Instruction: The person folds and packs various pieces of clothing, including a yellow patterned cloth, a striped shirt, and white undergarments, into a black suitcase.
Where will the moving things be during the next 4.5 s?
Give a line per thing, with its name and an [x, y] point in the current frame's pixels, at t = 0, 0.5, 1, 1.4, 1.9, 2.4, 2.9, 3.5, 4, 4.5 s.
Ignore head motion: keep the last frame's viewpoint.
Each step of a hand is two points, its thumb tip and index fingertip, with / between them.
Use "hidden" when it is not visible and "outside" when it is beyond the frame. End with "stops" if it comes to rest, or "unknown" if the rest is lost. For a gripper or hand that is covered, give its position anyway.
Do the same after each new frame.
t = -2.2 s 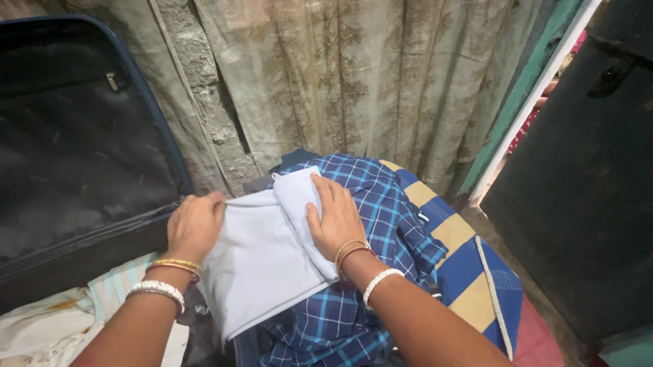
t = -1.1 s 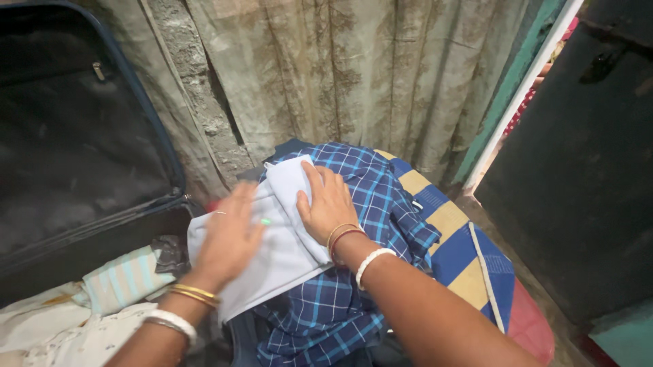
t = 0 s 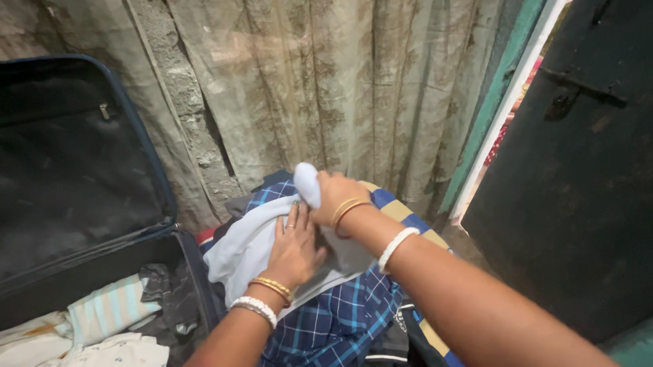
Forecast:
pale blue-white garment: [286, 236] [278, 251] [277, 250] [274, 264] [156, 273] [62, 357] outside outside [28, 293] outside
left hand: [327, 252]/[314, 211] [279, 250]/[274, 224] [284, 239]/[273, 209] [260, 230]/[260, 225] [126, 232]/[156, 231] [44, 300]/[87, 299] outside/[44, 320] outside outside/[20, 271] outside
right hand: [310, 214]/[322, 181] [294, 221]/[289, 198] [289, 224]/[301, 190] [266, 221]/[287, 210] [171, 200]/[177, 186] [108, 156]/[115, 166] [14, 208]/[36, 214] [20, 225]/outside outside outside/[4, 315]

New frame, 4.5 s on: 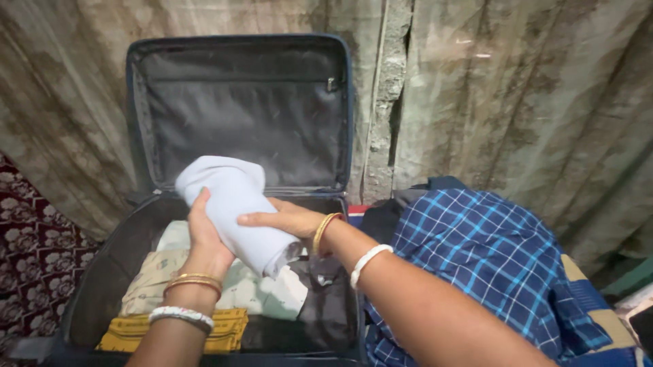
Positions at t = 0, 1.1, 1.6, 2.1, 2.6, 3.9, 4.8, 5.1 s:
pale blue-white garment: [237, 212] [267, 339] [278, 336] [277, 342] [309, 339] [309, 339] [309, 339] hidden
blue plaid shirt: [480, 270] [480, 270] [480, 270] [480, 270] [480, 270] [463, 280] [417, 280] [354, 254]
left hand: [206, 189]/[230, 184] [249, 337]/[253, 322] outside/[251, 322] outside/[251, 323] [263, 316]/[260, 300] [418, 189]/[418, 193] [357, 185]/[353, 185] [258, 143]/[271, 145]
right hand: [245, 219]/[247, 213] [299, 334]/[296, 323] [313, 348]/[306, 315] [302, 336]/[299, 316] [308, 314]/[309, 305] [492, 244]/[503, 197] [384, 207]/[392, 158] [363, 242]/[368, 217]

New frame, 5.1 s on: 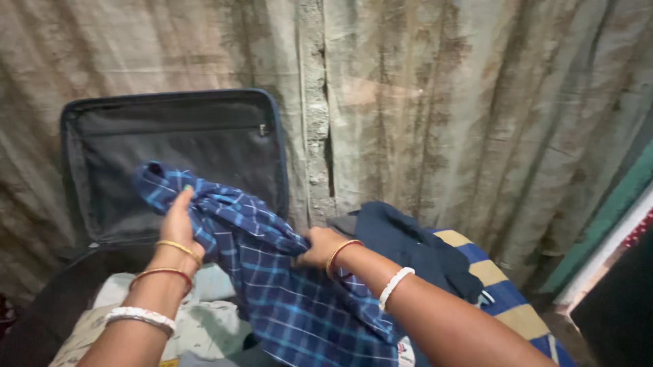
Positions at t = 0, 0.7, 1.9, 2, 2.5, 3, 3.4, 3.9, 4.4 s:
blue plaid shirt: [281, 275] [226, 291] [220, 272] [205, 270] [217, 272] [223, 272] [243, 251] [224, 276] [247, 257]
left hand: [190, 185]/[204, 186] [172, 224]/[193, 230] [175, 219]/[204, 241] [172, 215]/[206, 239] [213, 233]/[220, 225] [195, 214]/[190, 214] [184, 229]/[188, 223] [206, 195]/[203, 192] [187, 204]/[195, 203]
right hand: [290, 264]/[299, 242] [193, 220]/[183, 206] [228, 214]/[221, 213] [227, 216]/[217, 215] [229, 199]/[234, 212] [229, 218]/[210, 219] [268, 187]/[260, 188] [208, 220]/[198, 188] [254, 184]/[253, 189]

